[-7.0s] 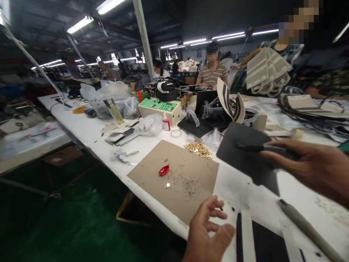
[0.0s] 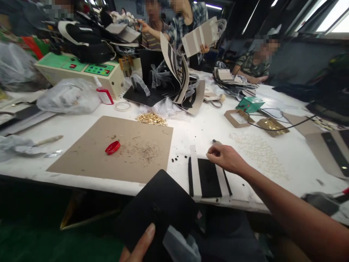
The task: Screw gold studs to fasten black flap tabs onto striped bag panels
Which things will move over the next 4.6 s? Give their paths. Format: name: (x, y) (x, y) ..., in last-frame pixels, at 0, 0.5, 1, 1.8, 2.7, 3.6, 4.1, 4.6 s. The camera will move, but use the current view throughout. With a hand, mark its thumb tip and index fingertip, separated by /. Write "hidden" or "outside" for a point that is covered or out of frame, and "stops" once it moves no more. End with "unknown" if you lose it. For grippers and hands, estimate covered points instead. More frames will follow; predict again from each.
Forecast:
black and striped bag panel with wrapped handle: hidden (181, 226) (184, 226) (186, 226) (186, 225) (187, 222) (180, 229) hidden
round gold stud: hidden (219, 176) (219, 180) (216, 181) (215, 181) (214, 181) (220, 183) (227, 184)
right hand: (207, 156)/(208, 158) (216, 179)/(213, 178) (216, 183)/(211, 182) (217, 184)/(213, 183) (214, 183)/(211, 182) (215, 182)/(215, 184) (218, 183)/(215, 183) (218, 179)/(215, 181)

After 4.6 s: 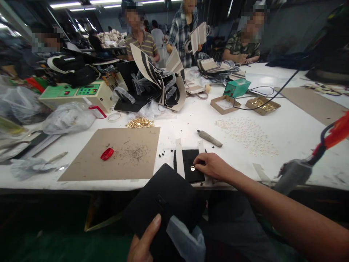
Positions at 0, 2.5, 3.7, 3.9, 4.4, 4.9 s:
black and striped bag panel with wrapped handle: hidden (228, 243) (202, 208) (201, 205) (200, 201) (199, 199)
right hand: (198, 166)/(195, 168) (229, 194)/(218, 190) (198, 169)/(200, 170) (197, 167)/(200, 170) stops

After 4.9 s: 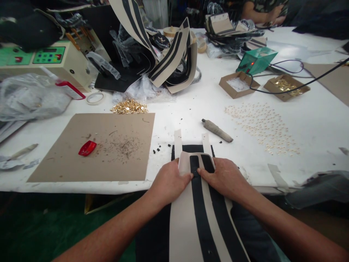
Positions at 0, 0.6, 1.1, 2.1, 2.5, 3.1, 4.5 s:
black and striped bag panel with wrapped handle: (203, 213) (202, 203) (201, 187) (202, 214) stops
right hand: (200, 168)/(203, 169) (200, 168)/(199, 167) (263, 149)/(261, 143) (255, 157)/(255, 160) (256, 157)/(262, 162) (245, 160)/(243, 159) (197, 169)/(196, 173)

